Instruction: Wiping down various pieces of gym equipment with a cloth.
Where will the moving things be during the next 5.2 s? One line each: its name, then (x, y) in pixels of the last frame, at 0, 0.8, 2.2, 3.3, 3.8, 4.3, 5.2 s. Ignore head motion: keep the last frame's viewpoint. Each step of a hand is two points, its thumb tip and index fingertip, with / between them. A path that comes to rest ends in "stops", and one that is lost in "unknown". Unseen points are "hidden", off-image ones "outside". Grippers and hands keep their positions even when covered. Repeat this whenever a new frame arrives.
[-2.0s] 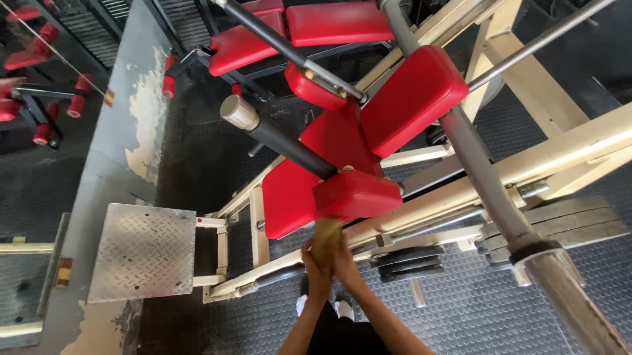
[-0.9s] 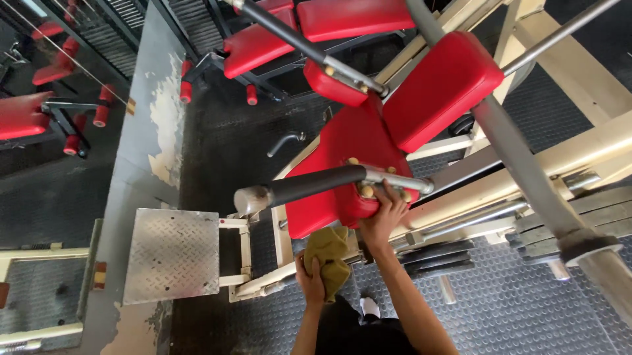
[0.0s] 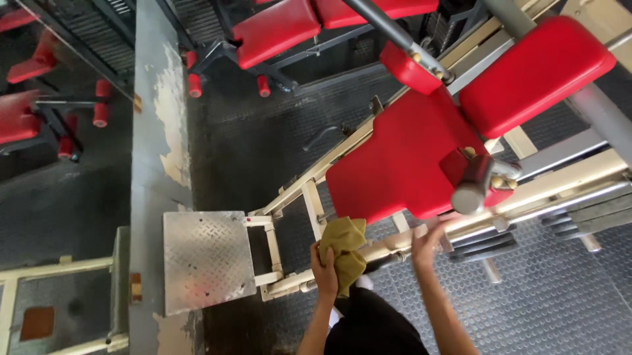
yellow-green cloth: (344, 251) (340, 219) (364, 164) (464, 137) (452, 154) (453, 149) (478, 200)
red shoulder pad with grey handle: (405, 51) (405, 51) (405, 51) (405, 51) outside outside (464, 43)
left hand: (331, 248)/(326, 240) (323, 224)/(328, 218) (327, 162)/(336, 158) (357, 89)/(361, 88) outside/(354, 38) outside/(354, 33) (362, 68)/(365, 92)
right hand: (412, 224)/(441, 219) (343, 221)/(340, 218) (362, 169)/(368, 151) (430, 142)/(465, 118) (433, 157)/(452, 139) (426, 158)/(443, 139) (449, 196)/(479, 184)

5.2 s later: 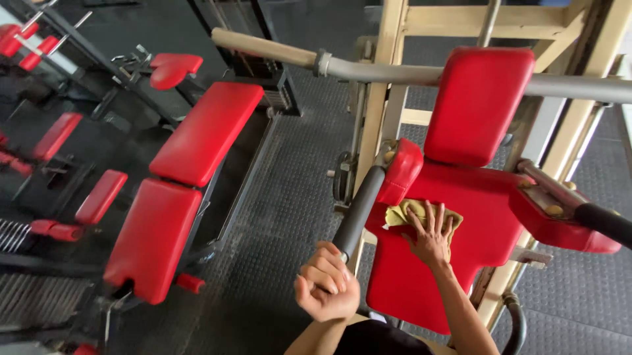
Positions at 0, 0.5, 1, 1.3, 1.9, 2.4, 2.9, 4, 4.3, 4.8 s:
yellow-green cloth: (423, 216) (417, 253) (312, 233) (297, 258) (305, 260) (298, 246) (332, 202) (330, 192) (330, 208) (321, 195)
red shoulder pad with grey handle: (383, 183) (379, 223) (339, 233) (326, 224) (319, 223) (325, 220) (315, 228) (315, 230) (316, 230) (313, 225)
left hand: (301, 276)/(332, 290) (368, 342)/(374, 340) (337, 324)/(346, 348) (324, 313)/(337, 340) (319, 326)/(338, 336) (306, 324)/(331, 335) (291, 326)/(317, 336) (296, 319)/(315, 328) (299, 322)/(318, 334) (292, 318)/(313, 333)
right hand: (403, 233)/(411, 207) (425, 249)/(430, 235) (328, 248)/(315, 242) (326, 261)/(307, 265) (303, 249)/(289, 254) (316, 294)/(304, 268) (340, 221)/(336, 188) (321, 183)/(324, 192) (333, 249)/(324, 221) (320, 234)/(319, 196)

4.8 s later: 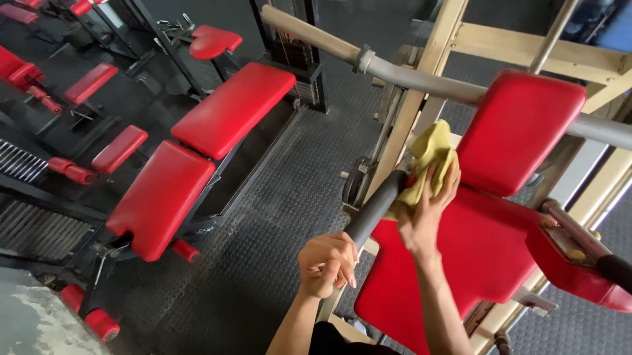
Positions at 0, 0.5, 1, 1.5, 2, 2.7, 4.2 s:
yellow-green cloth: (429, 165) (421, 171) (441, 152) (442, 216) (448, 181) (447, 206) (441, 255)
red shoulder pad with grey handle: (399, 187) (395, 187) (407, 187) (419, 197) (415, 215) (426, 212) (437, 214)
left hand: (342, 260)/(349, 283) (381, 258)/(382, 252) (405, 233)/(394, 209) (417, 252)/(411, 231) (407, 260)/(401, 244) (421, 262)/(417, 246) (346, 258)/(364, 254)
right hand: (396, 200)/(427, 165) (426, 146)/(431, 163) (420, 153)/(422, 144) (411, 222)/(438, 204) (466, 182)/(449, 171) (419, 213)/(436, 187) (441, 227)/(415, 223)

